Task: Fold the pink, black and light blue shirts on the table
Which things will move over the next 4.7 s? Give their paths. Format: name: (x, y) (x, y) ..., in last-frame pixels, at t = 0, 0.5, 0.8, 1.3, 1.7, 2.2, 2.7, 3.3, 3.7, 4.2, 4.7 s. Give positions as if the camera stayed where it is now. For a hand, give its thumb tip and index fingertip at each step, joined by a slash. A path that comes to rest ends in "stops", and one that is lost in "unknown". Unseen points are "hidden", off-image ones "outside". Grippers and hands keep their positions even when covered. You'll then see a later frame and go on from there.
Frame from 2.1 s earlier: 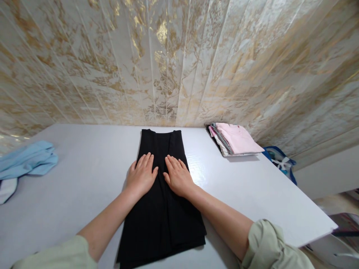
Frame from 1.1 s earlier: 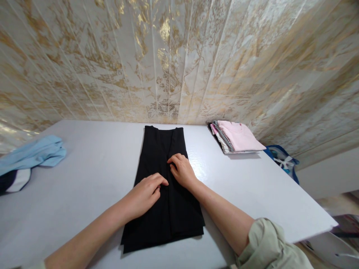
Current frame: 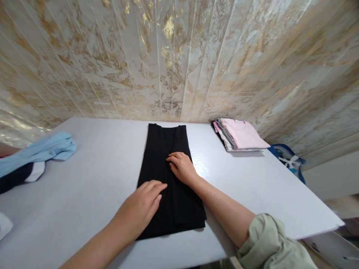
black shirt: (167, 175) (167, 175) (167, 175) (167, 175) (167, 175) (167, 175) (167, 175) (166, 162) (165, 161) (164, 162) (164, 164)
left hand: (160, 202)/(168, 193) (160, 168)/(160, 158) (166, 154)/(163, 144) (165, 147)/(162, 138) (165, 154)/(162, 144) (146, 213)/(154, 201) (132, 208)/(133, 207) (132, 209)/(131, 211) (137, 213)/(133, 216) (135, 207)/(132, 208) (133, 206)/(129, 210)
right hand: (171, 164)/(166, 161) (175, 158)/(171, 149) (169, 152)/(175, 141) (167, 149)/(172, 138) (170, 166)/(173, 153) (173, 166)/(172, 154) (151, 212)/(148, 199) (137, 201)/(140, 201) (139, 199)/(140, 198) (140, 205)/(143, 201) (178, 201)/(171, 188)

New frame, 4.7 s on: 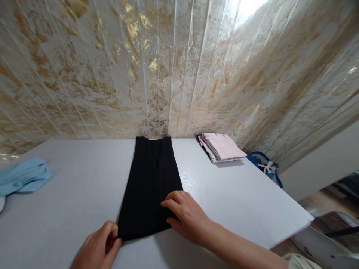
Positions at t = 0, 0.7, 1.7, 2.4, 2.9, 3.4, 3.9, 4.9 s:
left hand: (119, 236)/(114, 243) (173, 227)/(176, 219) (179, 217)/(182, 215) (177, 217)/(182, 210) (173, 212)/(179, 213) (164, 227)/(169, 213) (155, 229)/(161, 222) (151, 222)/(156, 223)
right hand: (169, 222)/(161, 208) (192, 217)/(185, 210) (190, 213)/(190, 214) (190, 213)/(193, 218) (188, 213)/(193, 220) (189, 220)/(184, 207) (168, 228)/(163, 220) (163, 210)/(157, 208)

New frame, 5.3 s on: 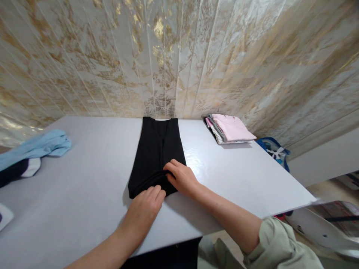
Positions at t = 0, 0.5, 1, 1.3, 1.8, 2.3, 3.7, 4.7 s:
left hand: (156, 198)/(160, 202) (161, 217)/(161, 199) (130, 221)/(130, 208) (141, 188)/(141, 184) (159, 153)/(161, 145) (166, 141)/(165, 139) (175, 139)/(177, 140) (173, 141)/(176, 141)
right hand: (168, 176)/(163, 174) (170, 192)/(161, 183) (169, 199)/(162, 183) (172, 182)/(166, 170) (159, 177)/(162, 159) (158, 177)/(161, 158) (157, 181)/(158, 162) (158, 180)/(158, 162)

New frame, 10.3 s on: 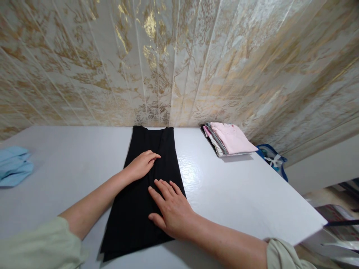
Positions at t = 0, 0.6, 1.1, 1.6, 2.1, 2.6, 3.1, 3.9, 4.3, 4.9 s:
left hand: (153, 159)/(160, 158) (135, 197)/(142, 191) (142, 187)/(147, 175) (149, 181)/(153, 170) (140, 183)/(151, 183) (136, 204)/(150, 204) (128, 262)/(143, 261) (150, 239)/(154, 237) (153, 243)/(155, 242) (160, 259)/(164, 236)
right hand: (148, 215)/(149, 187) (154, 191)/(149, 176) (155, 181)/(153, 166) (155, 181)/(154, 167) (159, 178)/(152, 169) (161, 197)/(151, 186) (178, 244)/(165, 242) (162, 230)/(161, 229) (158, 242)/(162, 238) (146, 180)/(148, 162)

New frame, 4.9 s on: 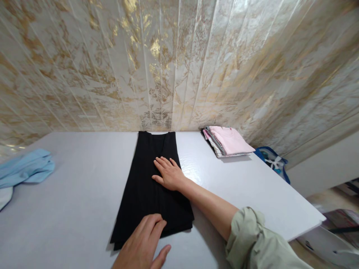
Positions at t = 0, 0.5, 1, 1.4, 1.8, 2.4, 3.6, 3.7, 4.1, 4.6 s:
black shirt: (155, 183) (155, 183) (155, 183) (155, 183) (156, 184) (156, 184) (154, 216) (154, 203) (155, 177) (155, 170)
left hand: (165, 246)/(168, 226) (157, 245)/(163, 223) (122, 219)/(125, 204) (121, 222)/(121, 207) (125, 217)/(124, 199) (111, 240)/(128, 215) unknown
right hand: (152, 177)/(153, 162) (159, 176)/(157, 163) (197, 212)/(182, 199) (197, 217)/(180, 215) (200, 221)/(177, 217) (195, 213)/(181, 213) (204, 243)/(190, 248) (194, 216)/(188, 216) (171, 153)/(173, 154) (172, 144)/(175, 147)

